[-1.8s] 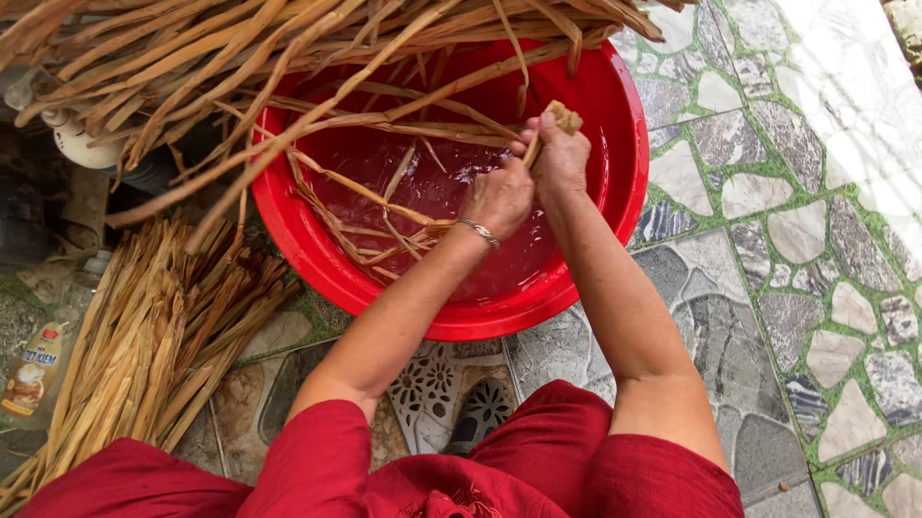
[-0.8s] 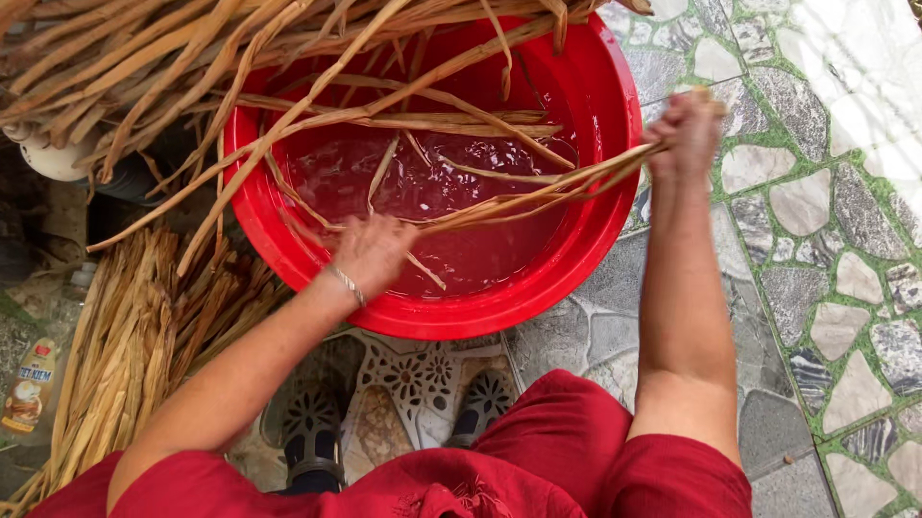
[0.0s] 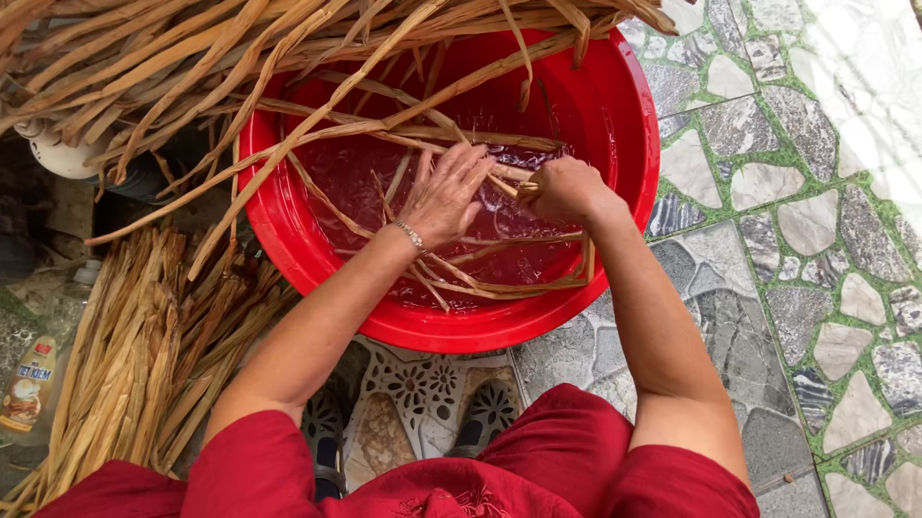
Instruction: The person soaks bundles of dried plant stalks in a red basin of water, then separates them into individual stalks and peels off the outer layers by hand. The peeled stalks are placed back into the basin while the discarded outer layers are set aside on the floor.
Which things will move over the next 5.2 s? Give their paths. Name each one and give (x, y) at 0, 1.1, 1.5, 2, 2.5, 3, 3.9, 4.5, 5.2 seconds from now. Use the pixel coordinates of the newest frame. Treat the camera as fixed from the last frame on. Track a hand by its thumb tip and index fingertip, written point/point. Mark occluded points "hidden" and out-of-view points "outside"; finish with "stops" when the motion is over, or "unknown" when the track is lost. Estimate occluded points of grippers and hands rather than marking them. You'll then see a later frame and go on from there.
small bunch of wet plant stalks: (490, 216) (462, 206) (499, 205) (586, 219) (674, 247) (568, 271) (511, 228) (565, 186) (634, 170)
left hand: (485, 207)/(490, 171) (511, 162)/(510, 183) (547, 204)/(537, 209) (493, 287)/(486, 288) (448, 181)/(464, 189) (441, 198)/(431, 208) (521, 139)/(513, 159) (521, 227)/(512, 241) (379, 203)/(376, 201)
right hand: (519, 207)/(540, 202) (533, 106)/(517, 115) (624, 70)/(625, 77) (767, 114)/(762, 104) outside (651, 77)/(636, 101) (537, 96)/(529, 112) (751, 40)/(718, 51) (915, 85)/(906, 74)

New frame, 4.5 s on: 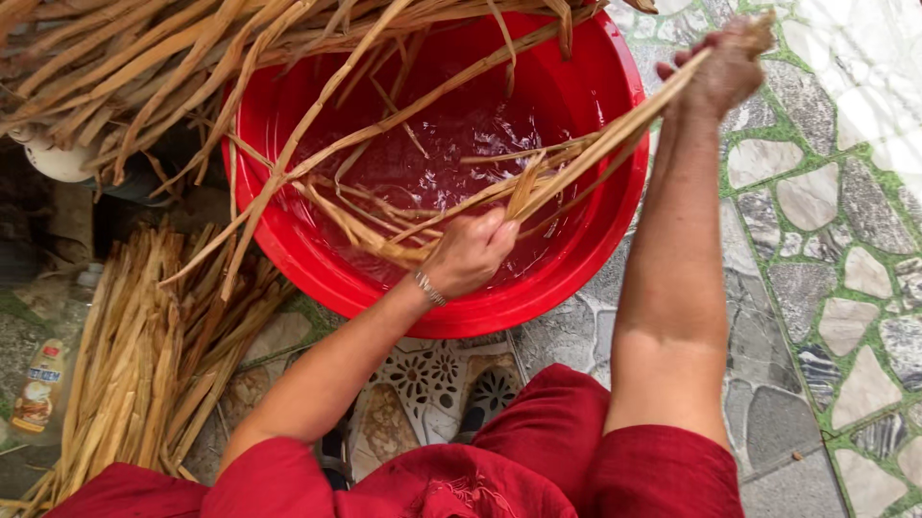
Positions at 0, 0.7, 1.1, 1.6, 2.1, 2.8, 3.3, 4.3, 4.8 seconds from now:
small bunch of wet plant stalks: (555, 180) (624, 162) (510, 212) (501, 186) (596, 174) (618, 156) (594, 124) (390, 122) (238, 120)
left hand: (511, 222)/(503, 237) (368, 202)/(365, 200) (455, 139)/(472, 135) (514, 135)/(509, 145) (525, 255)/(518, 257) (538, 284)/(524, 134) (407, 177)/(420, 161) (477, 214)/(434, 54) (320, 83)/(314, 60)
right hand: (735, 29)/(703, 41) (901, 68)/(892, 57) (490, 111)/(478, 107) (553, 43)/(545, 52) (821, 69)/(797, 73) outside/(760, 33) outside unknown

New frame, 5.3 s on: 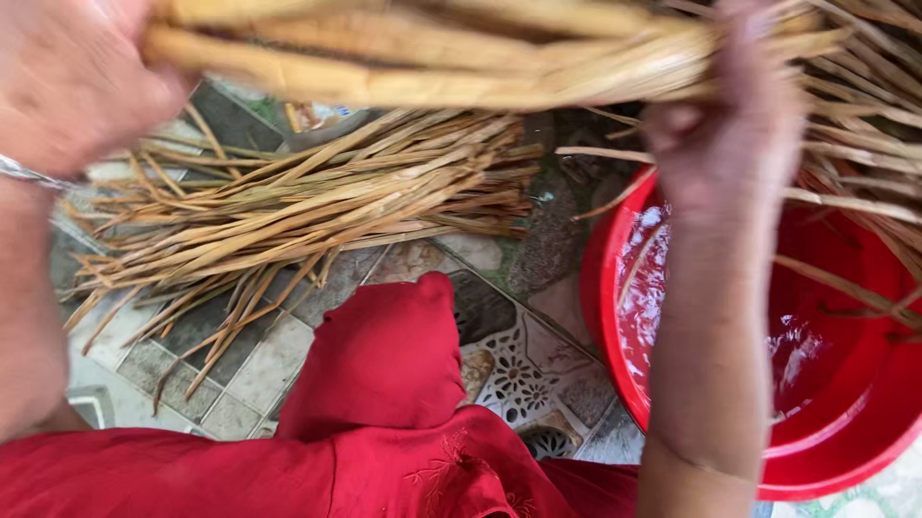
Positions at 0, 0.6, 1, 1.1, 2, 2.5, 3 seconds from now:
small bunch of wet plant stalks: (432, 55) (324, 198) (345, 202) (341, 206) hidden hidden hidden
large bundle of yellowish plant stalks: (310, 201) (310, 201) (310, 201) (310, 201) (314, 231) (332, 249) (353, 242)
left hand: (205, 103)/(184, 23) (398, 234)/(420, 163) (430, 215)/(454, 166) (430, 233)/(455, 177) (377, 216)/(367, 235) (387, 204)/(369, 224) (383, 205)/(393, 225)
right hand: (744, 45)/(718, 58) (479, 152)/(487, 150) (459, 228)/(456, 238) (445, 239)/(439, 248) (438, 294)/(425, 305) (418, 293)/(406, 296) (396, 279)/(391, 268)

